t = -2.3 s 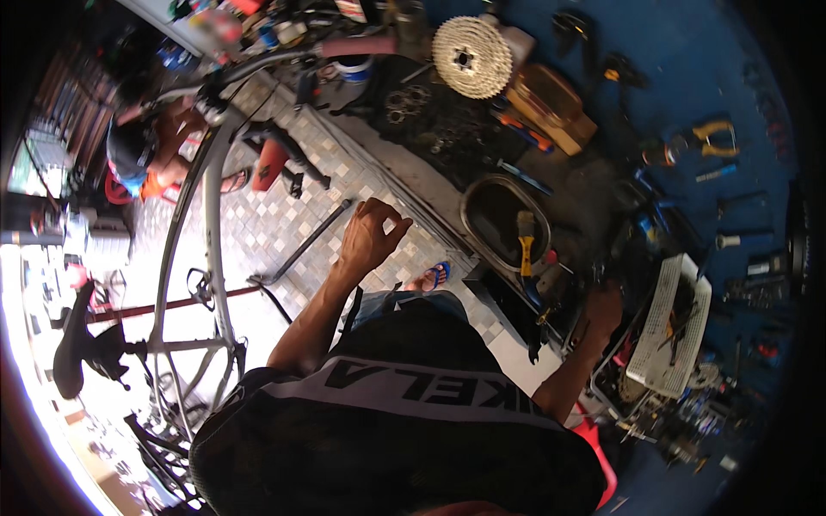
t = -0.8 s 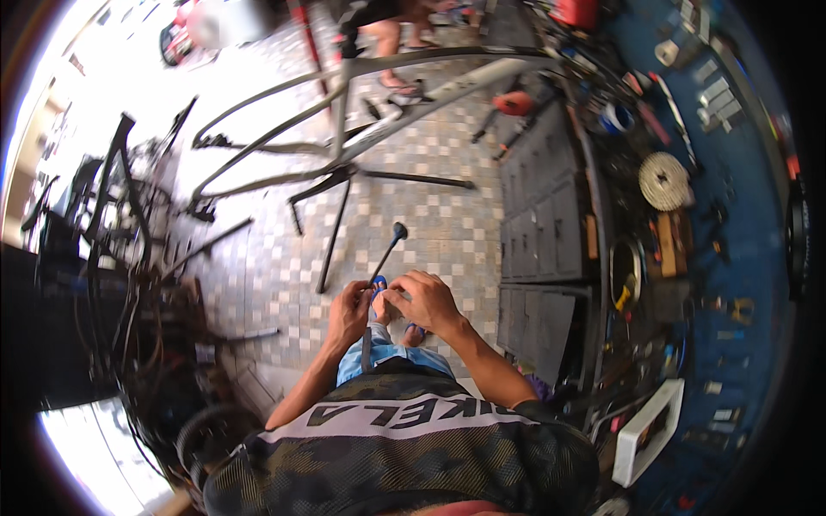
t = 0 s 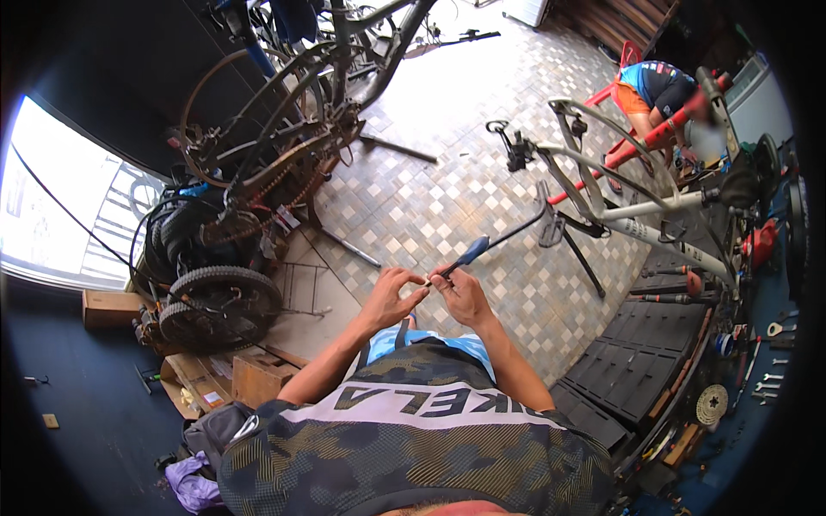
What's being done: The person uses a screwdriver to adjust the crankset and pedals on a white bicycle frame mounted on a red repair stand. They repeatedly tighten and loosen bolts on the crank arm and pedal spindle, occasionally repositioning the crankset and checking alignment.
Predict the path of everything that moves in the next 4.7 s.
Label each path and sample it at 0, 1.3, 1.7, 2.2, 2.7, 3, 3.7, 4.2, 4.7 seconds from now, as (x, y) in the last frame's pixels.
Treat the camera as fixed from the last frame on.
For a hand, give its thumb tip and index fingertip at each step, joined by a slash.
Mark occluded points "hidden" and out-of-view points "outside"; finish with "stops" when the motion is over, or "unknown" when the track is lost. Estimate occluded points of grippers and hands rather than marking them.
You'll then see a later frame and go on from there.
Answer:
blue T-handle hex wrench: (467, 254) (577, 105) (573, 72) (587, 52) (589, 50) (582, 71) (545, 136) (537, 146) (567, 177)
black crankset with pedals: (572, 226) (572, 226) (572, 226) (572, 226) (572, 226) (572, 226) (572, 226) (607, 227) (581, 233)
left hand: (426, 291)/(421, 283) (547, 94)/(548, 91) (565, 63)/(567, 61) (571, 45)/(569, 43) (586, 48)/(587, 48) (589, 66)/(593, 69) (570, 126)/(577, 135) (606, 207)/(626, 217) (582, 211)/(593, 217)
right hand: (438, 278)/(438, 276) (584, 112)/(592, 119) (576, 70)/(586, 82) (596, 51)/(601, 57) (594, 50)/(598, 54) (578, 73)/(584, 75) (530, 125)/(527, 130) (520, 131)/(519, 136) (553, 163)/(554, 169)

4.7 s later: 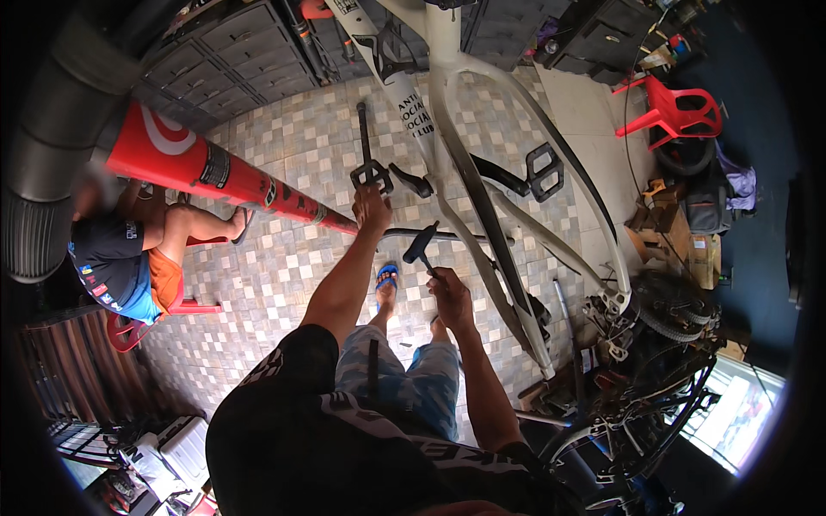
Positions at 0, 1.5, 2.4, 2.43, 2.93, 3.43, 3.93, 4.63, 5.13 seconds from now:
blue T-handle hex wrench: (422, 253) (408, 222) (396, 222) (396, 217) (394, 217) (391, 223) (391, 228) (405, 211) (400, 210)
black crankset with pedals: (400, 178) (416, 194) (405, 226) (403, 220) (407, 219) (403, 221) (395, 203) (402, 154) (443, 242)
left hand: (390, 199)/(380, 182) (401, 195)/(403, 191) (383, 230)/(386, 244) (383, 230)/(387, 245) (377, 247)/(383, 261) (376, 238)/(383, 252) (363, 193)/(369, 210) (323, 125)/(331, 155) (425, 241)/(411, 248)
right hand: (433, 282)/(433, 274) (409, 230)/(410, 232) (410, 247)/(408, 262) (409, 244)/(407, 258) (411, 241)/(408, 266) (413, 247)/(409, 269) (402, 270)/(405, 274) (434, 265)/(420, 275) (421, 259)/(409, 252)

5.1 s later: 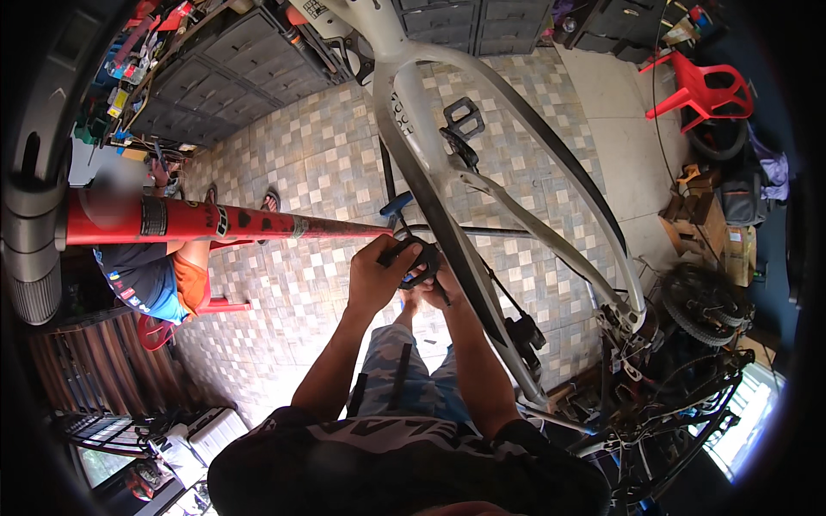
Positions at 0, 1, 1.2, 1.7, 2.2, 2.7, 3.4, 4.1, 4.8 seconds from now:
blue T-handle hex wrench: (399, 213) (430, 254) (476, 299) (421, 240) (419, 230) (418, 235) (407, 215) (403, 231) (400, 232)
black crankset with pedals: (419, 255) (445, 241) (443, 242) (425, 211) (415, 203) (414, 202) (428, 212) (371, 157) (360, 152)
left hand: (415, 248)/(402, 256) (428, 263)/(419, 264) (436, 264)/(422, 265) (403, 211)/(402, 209) (411, 214)/(409, 200) (413, 206)/(412, 194) (401, 210)/(401, 230) (327, 137)/(340, 154) (309, 141)/(324, 155)
right hand: (422, 263)/(411, 255) (442, 295)/(439, 291) (483, 316)/(483, 317) (436, 265)/(435, 260) (420, 238)/(423, 231) (422, 254)/(427, 244) (429, 247)/(426, 265) (437, 273)/(418, 270) (447, 276)/(440, 289)

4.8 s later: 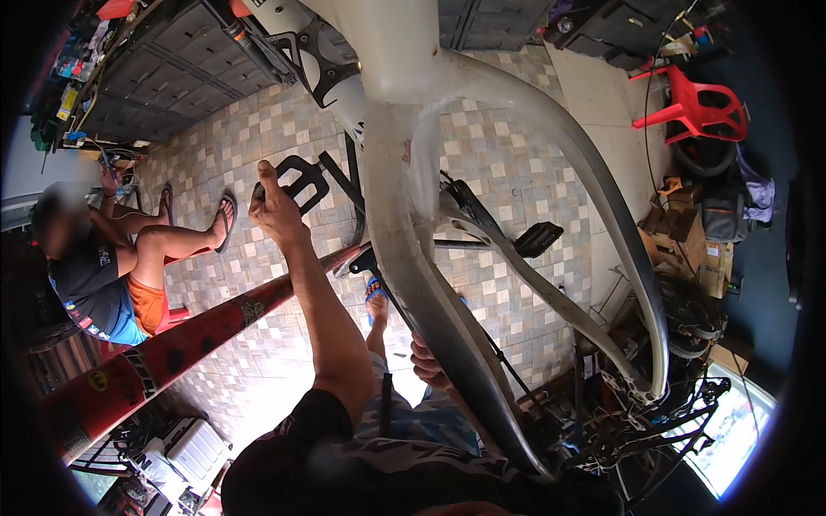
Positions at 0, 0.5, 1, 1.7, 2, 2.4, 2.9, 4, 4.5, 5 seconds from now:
blue T-handle hex wrench: (376, 273) (360, 265) (377, 251) (370, 249) (366, 257) (370, 271) (373, 278) (385, 280) (390, 254) (386, 254)
black crankset with pedals: (329, 174) (332, 173) (350, 243) (378, 236) (375, 239) (390, 248) (373, 240) (319, 213) (365, 234) (363, 233)
left hand: (264, 161)/(284, 176) (267, 159)/(284, 187) (293, 193)/(298, 200) (362, 284)/(350, 270) (366, 257)/(356, 259) (375, 251)/(385, 279) (347, 240)/(366, 261) (352, 189)/(350, 174) (368, 205)/(364, 188) (386, 210)/(380, 193)
right hand: (431, 327)/(422, 341) (423, 320)/(404, 310) (399, 262)/(404, 272) (449, 229)/(448, 237) (439, 244)/(436, 250) (421, 264)/(418, 271) (417, 279)/(413, 285) (413, 325)/(419, 352) (391, 326)/(391, 353) (376, 321)/(383, 347)

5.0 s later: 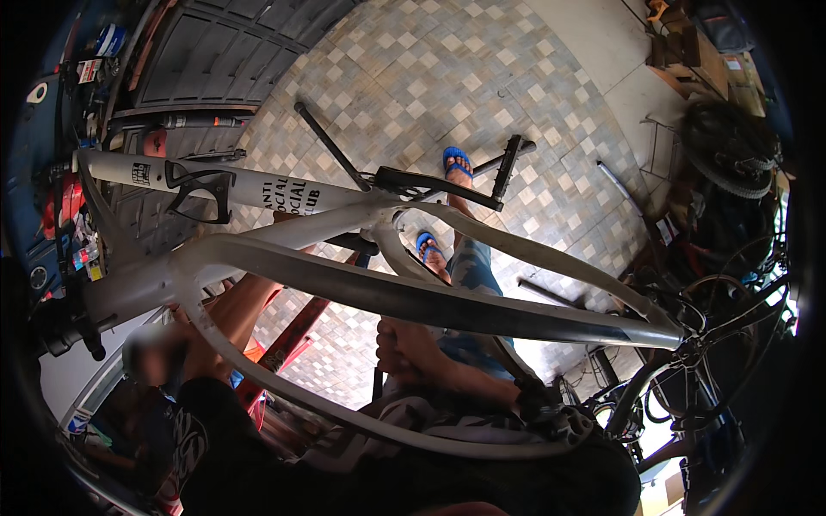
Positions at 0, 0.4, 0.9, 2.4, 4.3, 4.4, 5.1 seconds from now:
blue T-handle hex wrench: (361, 259) (375, 266) (364, 243) (372, 262) (404, 242) (405, 240) (389, 243)
black crankset with pedals: (348, 241) (332, 238) (326, 237) (341, 210) (382, 242) (381, 240) (405, 213)
left hand: (354, 213)/(345, 199) (320, 236)/(305, 216) (336, 246)/(296, 232) (341, 209)/(339, 201) (376, 259)/(369, 252) (378, 258)/(371, 251) (376, 251)/(394, 241)
right hand: (380, 317)/(392, 336) (413, 294)/(424, 291) (361, 264)/(378, 256) (373, 278)/(383, 272) (424, 249)/(413, 232) (424, 244)/(416, 230) (410, 253)/(428, 270)

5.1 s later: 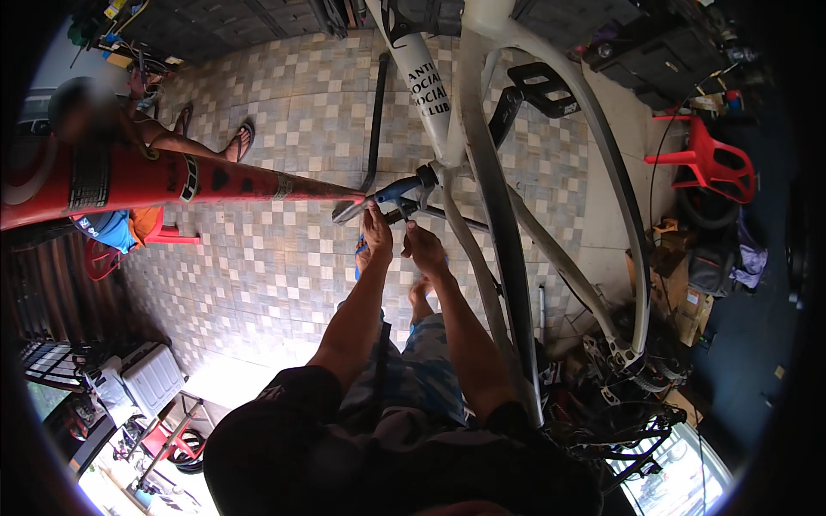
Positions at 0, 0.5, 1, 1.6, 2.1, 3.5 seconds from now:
black crankset with pedals: (414, 193) (427, 197) (427, 202) (423, 198) (430, 192) (437, 200)
left hand: (369, 200)/(380, 207) (386, 197)/(388, 216) (391, 196)/(391, 211) (384, 193)/(385, 202) (396, 208)/(402, 229) (401, 210)/(405, 225)
right hand: (410, 220)/(404, 247) (416, 224)/(412, 251) (421, 230)/(417, 259) (414, 246)/(417, 260) (396, 201)/(406, 205) (401, 211)/(406, 206)

